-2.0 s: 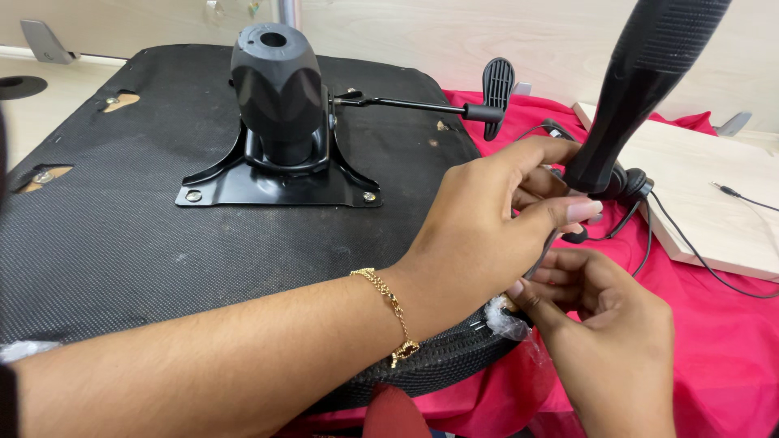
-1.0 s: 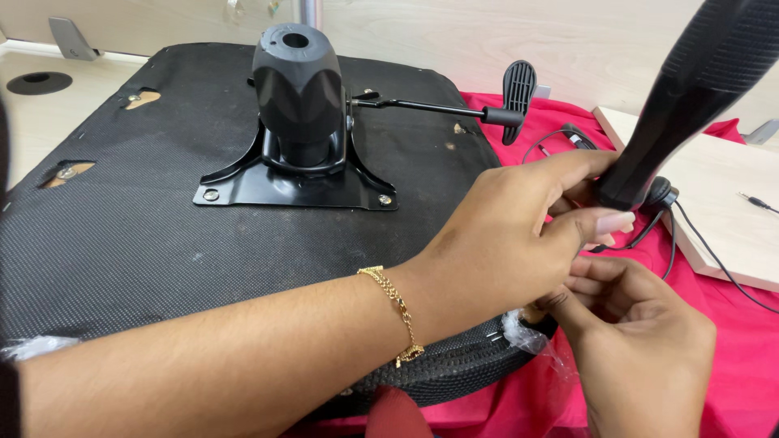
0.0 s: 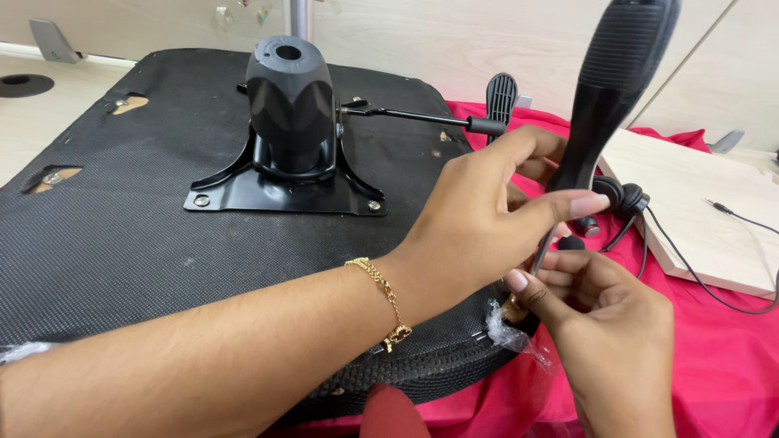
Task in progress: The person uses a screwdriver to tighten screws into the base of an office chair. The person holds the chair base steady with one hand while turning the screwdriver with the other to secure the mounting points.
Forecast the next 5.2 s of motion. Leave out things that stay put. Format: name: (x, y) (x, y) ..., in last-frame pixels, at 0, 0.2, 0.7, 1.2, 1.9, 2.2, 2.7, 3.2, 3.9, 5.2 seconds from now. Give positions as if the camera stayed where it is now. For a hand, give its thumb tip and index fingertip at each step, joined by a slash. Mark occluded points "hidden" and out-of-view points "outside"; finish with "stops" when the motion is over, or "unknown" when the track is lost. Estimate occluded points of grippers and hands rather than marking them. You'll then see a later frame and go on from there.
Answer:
black-handled screwdriver: (594, 124) (608, 128) (580, 132) (612, 141) (607, 126) (598, 121) (601, 115) (630, 130) (648, 133) (647, 134)
left hand: (591, 203)/(579, 164) (596, 200)/(604, 161) (578, 194)/(572, 136) (597, 217)/(598, 151) (593, 144)/(626, 171) (575, 134)/(593, 192) (576, 130)/(602, 192) (623, 138)/(611, 210) (637, 150)/(644, 201) (666, 152)/(661, 196)
right hand: (522, 278)/(534, 265) (521, 275)/(537, 265) (523, 278)/(535, 250) (527, 281)/(542, 264) (523, 277)/(542, 269) (515, 280)/(533, 270) (519, 282)/(523, 266) (525, 287)/(534, 270) (535, 300)/(543, 280) (532, 301)/(551, 288)

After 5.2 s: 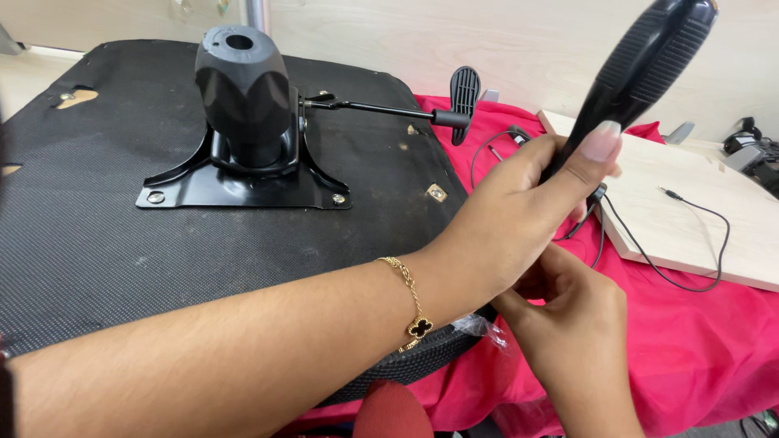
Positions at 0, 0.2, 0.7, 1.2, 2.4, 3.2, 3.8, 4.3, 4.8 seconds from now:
black-handled screwdriver: (599, 119) (605, 123) (587, 125) (571, 115) (585, 118) (597, 120) (571, 115) stops
left hand: (610, 133)/(611, 179) (617, 147)/(602, 209) (626, 169)/(529, 204) (576, 136)/(591, 149) (622, 135)/(597, 170) (570, 143)/(575, 204) (549, 122)/(562, 192) (587, 136)/(583, 173) (588, 141)/(584, 184)
right hand: (496, 286)/(513, 272) (498, 286)/(509, 268) (486, 283)/(501, 280) (492, 279)/(495, 271) (495, 292)/(504, 277) (487, 290)/(495, 278) (484, 283)/(491, 265) (492, 288)/(497, 269) (527, 280)/(524, 254)

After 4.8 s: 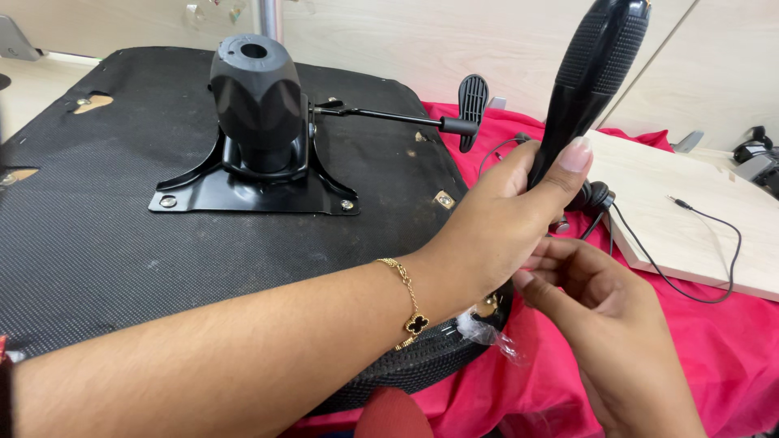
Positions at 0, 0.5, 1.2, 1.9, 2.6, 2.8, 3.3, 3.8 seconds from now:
black-handled screwdriver: (572, 119) (550, 108) (529, 112) (524, 116) (510, 108) (515, 106) (505, 108) (482, 117)
left hand: (584, 146)/(582, 189) (618, 76)/(560, 89) (585, 18)/(573, 46) (563, 37)/(551, 65) (515, 19)/(558, 38) (519, 12)/(574, 33) (473, 40)/(466, 129) (512, 97)/(520, 112)
right hand: (527, 284)/(524, 258) (574, 122)/(504, 137) (587, 63)/(512, 128) (567, 52)/(501, 125) (543, 54)/(498, 132) (558, 52)/(499, 133) (569, 58)/(481, 129) (561, 121)/(524, 124)

